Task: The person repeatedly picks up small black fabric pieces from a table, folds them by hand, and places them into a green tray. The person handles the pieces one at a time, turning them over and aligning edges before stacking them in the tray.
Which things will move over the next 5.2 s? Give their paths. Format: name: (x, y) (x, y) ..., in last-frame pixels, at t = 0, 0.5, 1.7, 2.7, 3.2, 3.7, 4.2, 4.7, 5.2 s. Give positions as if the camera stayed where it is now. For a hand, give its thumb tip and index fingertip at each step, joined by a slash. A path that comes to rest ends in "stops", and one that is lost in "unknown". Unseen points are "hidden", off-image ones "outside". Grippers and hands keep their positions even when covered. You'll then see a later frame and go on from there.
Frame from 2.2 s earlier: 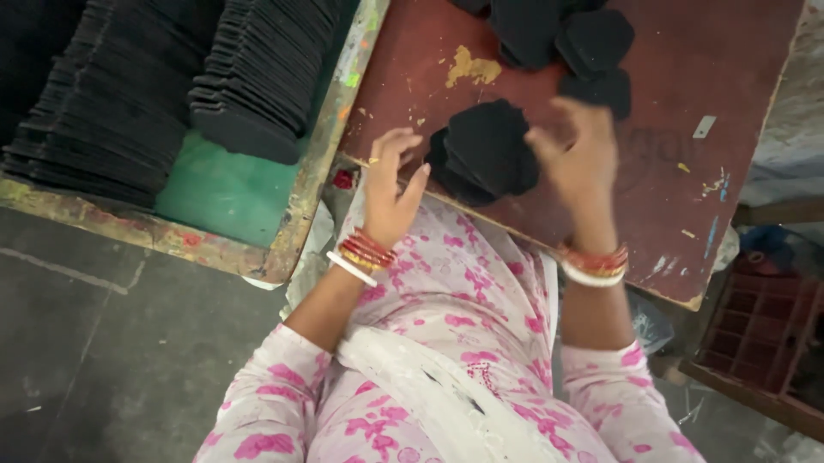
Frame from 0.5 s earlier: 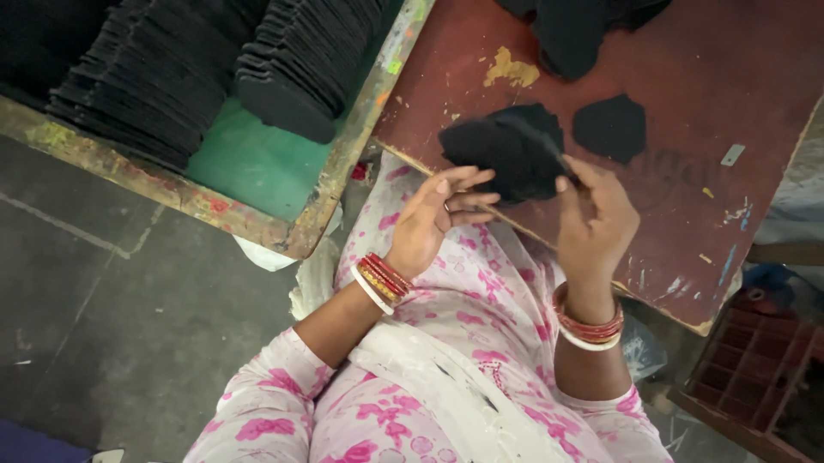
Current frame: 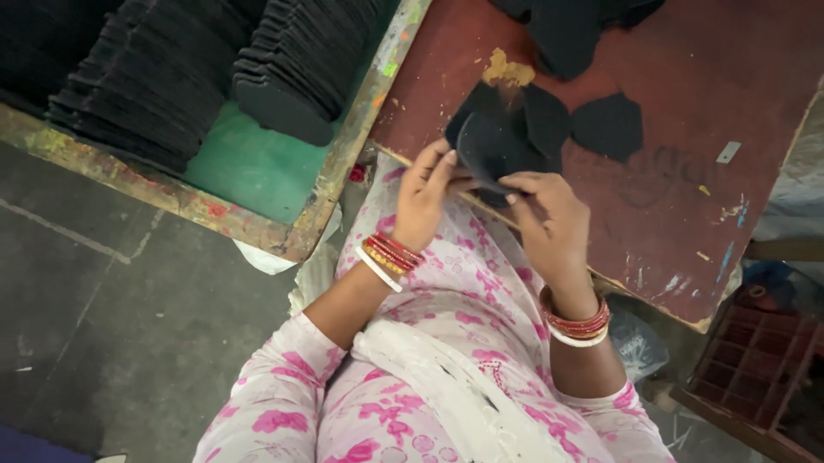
stack of black fabric pieces: (528, 135) (528, 135) (524, 157) (485, 150) (515, 140) (513, 154) (520, 150) (519, 151) (425, 175)
pair of black fabric pieces: (496, 152) (593, 126) (543, 104) hidden hidden hidden hidden hidden hidden
left hand: (446, 158)/(459, 143) (432, 164)/(447, 157) (492, 198)/(509, 175) (454, 182)/(436, 139) (467, 187)/(443, 127) (483, 179)/(483, 94) (504, 178)/(505, 89) (497, 174)/(496, 87) (406, 206)/(405, 117)
right hand: (518, 196)/(516, 180) (608, 167)/(634, 126) (555, 105)/(578, 115) (497, 163)/(538, 129) (514, 164)/(561, 108) (512, 189)/(530, 129) (507, 181)/(556, 114) (526, 185)/(556, 120) (445, 204)/(458, 141)

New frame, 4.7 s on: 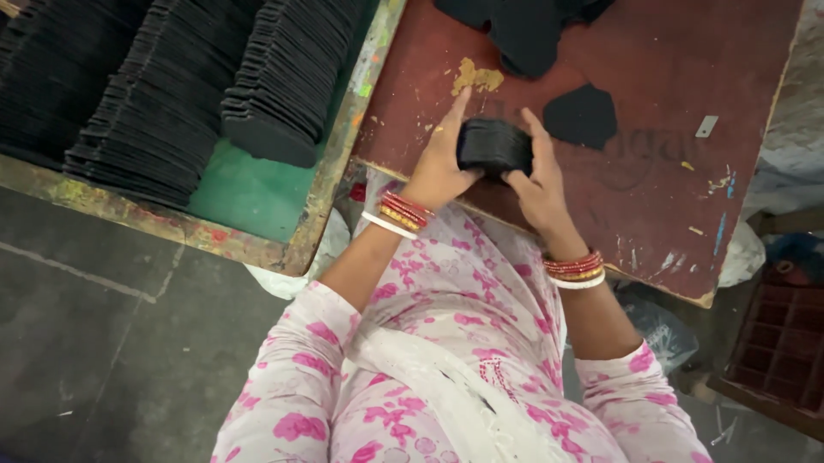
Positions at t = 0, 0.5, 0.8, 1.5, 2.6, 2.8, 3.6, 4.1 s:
stack of black fabric pieces: (494, 148) (402, 180) (264, 156) (283, 151) (252, 166) stops
black fabric piece: (579, 117) (579, 117) (579, 117) (579, 117) (579, 117) (607, 130) (521, 161) (477, 155)
left hand: (479, 173)/(465, 91) (392, 212)/(378, 129) (246, 226)/(158, 169) (291, 188)/(254, 119) (292, 181)/(296, 119) (291, 183)/(295, 125) (477, 205)/(492, 166) (463, 187)/(476, 186)
right hand: (508, 180)/(527, 114) (428, 206)/(431, 145) (301, 189)/(299, 130) (367, 144)/(353, 150) (540, 131)/(523, 119) (625, 128)/(639, 109) (548, 172)/(555, 139) (514, 177)/(519, 149)

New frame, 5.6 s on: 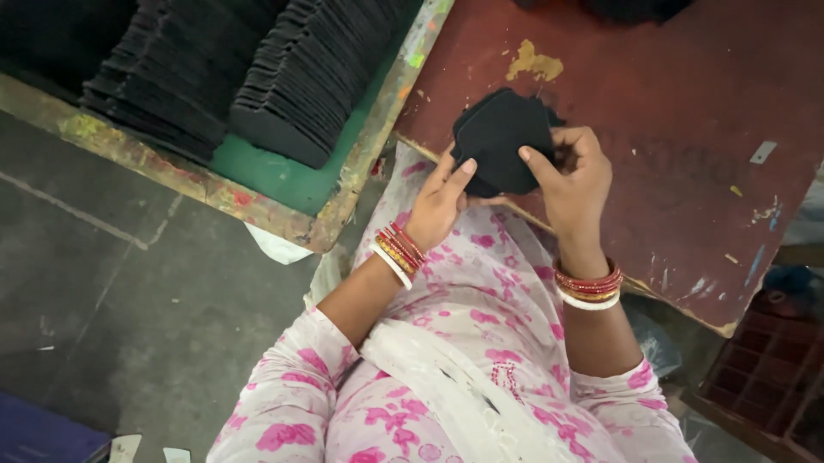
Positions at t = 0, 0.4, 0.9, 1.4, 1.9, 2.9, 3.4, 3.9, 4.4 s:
black fabric piece: (474, 167) (465, 170) (457, 163) (429, 158) (441, 161) hidden hidden hidden hidden
small bunch of black fabric pieces: (507, 139) (512, 146) (508, 151) (519, 141) (503, 149) (546, 138) (550, 126) stops
bunch of black fabric pieces: hidden hidden hidden hidden hidden hidden outside outside (516, 77)
left hand: (469, 163)/(475, 131) (456, 157)/(474, 133) (458, 159)/(473, 142) (442, 157)/(446, 146) (448, 165)/(454, 155) (459, 171)/(455, 140) (492, 137)/(500, 113) (489, 138)/(493, 122) (476, 99)/(458, 45)
right hand: (526, 150)/(550, 145) (548, 150)/(568, 156) (549, 156)/(565, 161) (588, 147)/(607, 155) (529, 168)/(543, 153) (563, 157)/(593, 112) (570, 17)/outside outside (539, 88)/(524, 42)

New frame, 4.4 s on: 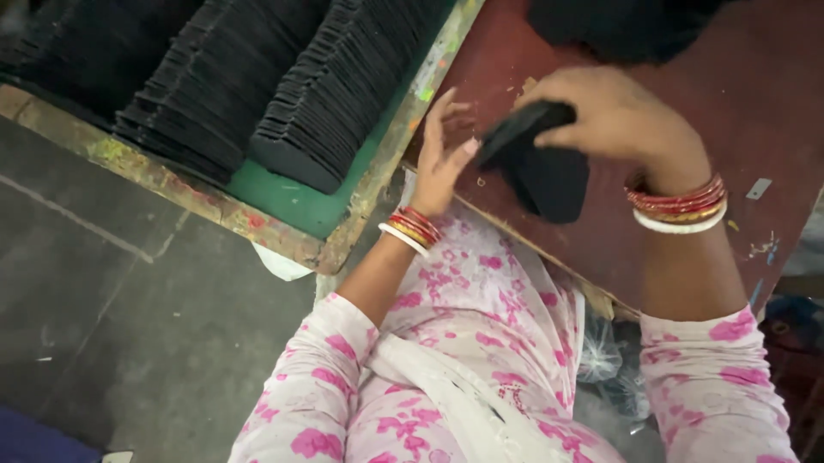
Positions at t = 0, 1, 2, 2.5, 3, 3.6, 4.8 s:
bunch of black fabric pieces: (521, 132) (481, 139) (489, 140) (477, 142) (484, 142) (488, 144) (476, 137)
left hand: (483, 148)/(467, 99) (456, 167)/(477, 140) (458, 167)/(480, 136) (451, 151)/(477, 137) (457, 152)/(481, 140) (462, 157)/(476, 139) (441, 148)/(473, 135)
right hand: (542, 142)/(528, 101) (474, 202)/(492, 161) (512, 188)/(520, 164) (607, 191)/(617, 173) (536, 173)/(544, 162) (521, 158)/(539, 154) (508, 172)/(523, 166)

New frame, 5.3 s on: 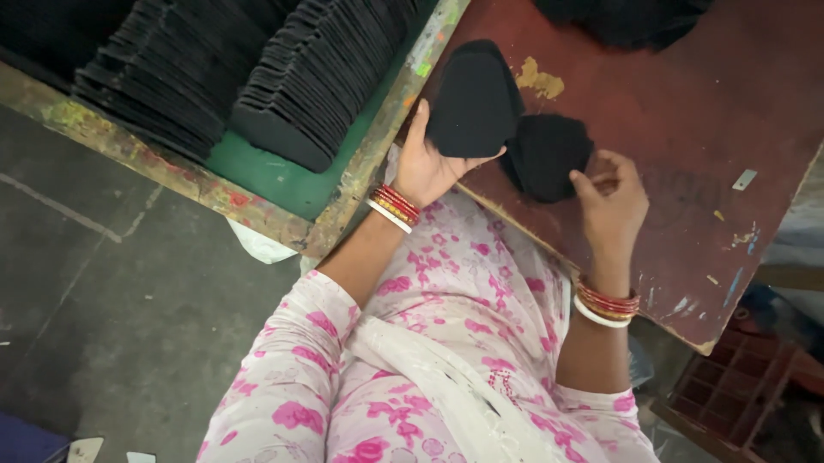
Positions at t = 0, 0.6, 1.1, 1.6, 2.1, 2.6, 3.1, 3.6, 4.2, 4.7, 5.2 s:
bunch of black fabric pieces: (474, 100) (495, 118) (492, 122) (488, 111) (488, 119) (467, 102) (481, 116) (559, 145) (559, 145) (559, 145) hidden
bunch of black fabric pieces: hidden hidden hidden hidden hidden hidden hidden hidden outside (595, 23) (546, 89)
left hand: (417, 101)/(478, 93) (438, 107)/(479, 90) (454, 118)/(476, 100) (454, 116)/(478, 96) (460, 127)/(476, 108) (452, 121)/(469, 97) (458, 127)/(478, 104) (477, 141)/(489, 106) (493, 144)/(502, 124) (495, 147)/(501, 126) (523, 157)/(515, 105)
right hand: (580, 171)/(601, 155) (525, 139)/(531, 116) (525, 155)/(518, 135) (514, 153)/(532, 136) (540, 149)/(565, 134) (557, 147)/(571, 153) (519, 150)/(545, 137) (570, 161)/(582, 154) outside (609, 9)/outside (566, 104)/(603, 81)

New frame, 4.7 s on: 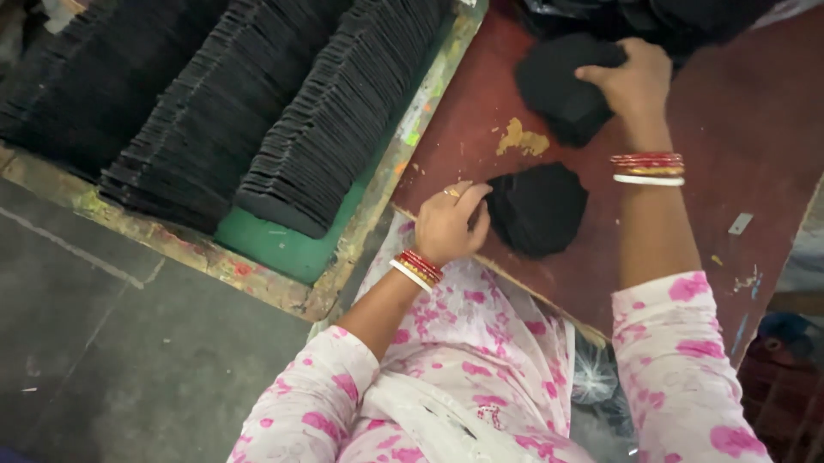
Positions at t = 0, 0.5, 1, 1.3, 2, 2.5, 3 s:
bunch of black fabric pieces: (569, 86) (523, 158) (504, 185) (506, 201) (479, 222) (470, 228) (481, 232)
left hand: (484, 206)/(487, 188) (509, 217)/(498, 169) (478, 214)/(482, 193) (469, 216)/(473, 196) (470, 246)/(470, 208) (452, 244)/(454, 212) (463, 246)/(466, 211)
right hand: (581, 72)/(618, 46) (544, 168)/(575, 147) (534, 206)/(555, 202) (580, 202)/(591, 210) (482, 264)/(491, 226) (562, 216)/(595, 187) (505, 244)/(522, 244)

